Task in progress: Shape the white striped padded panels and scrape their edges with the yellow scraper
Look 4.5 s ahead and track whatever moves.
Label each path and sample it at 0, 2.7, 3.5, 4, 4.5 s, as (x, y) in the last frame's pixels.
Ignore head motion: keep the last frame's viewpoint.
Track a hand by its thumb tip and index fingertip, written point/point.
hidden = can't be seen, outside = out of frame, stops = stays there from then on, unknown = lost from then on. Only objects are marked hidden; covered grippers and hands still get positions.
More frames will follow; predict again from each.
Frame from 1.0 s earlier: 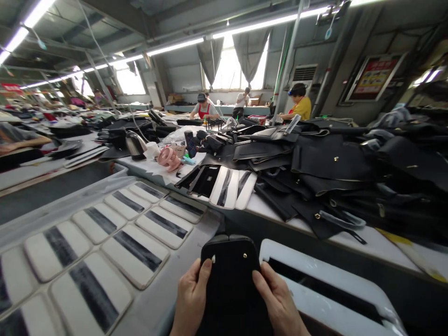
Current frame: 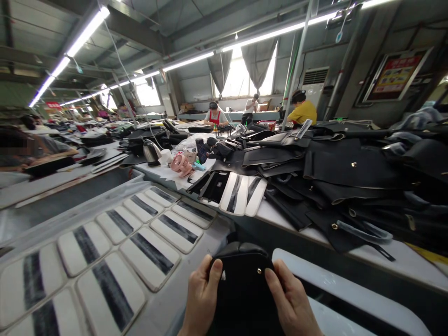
black leather bag with metal studs: (242, 289) (227, 285) (228, 290) (246, 290) (249, 290)
right hand: (266, 272)/(268, 287) (245, 270)/(242, 265) (250, 279)/(247, 288) (269, 287)/(267, 283) (269, 274)/(273, 290)

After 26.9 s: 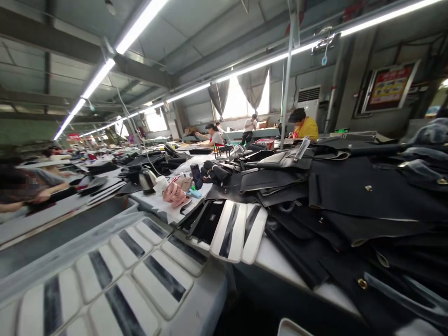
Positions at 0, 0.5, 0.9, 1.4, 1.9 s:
white padded panel with black stripe: (230, 230) (230, 230) (228, 234) (227, 226) (202, 193)

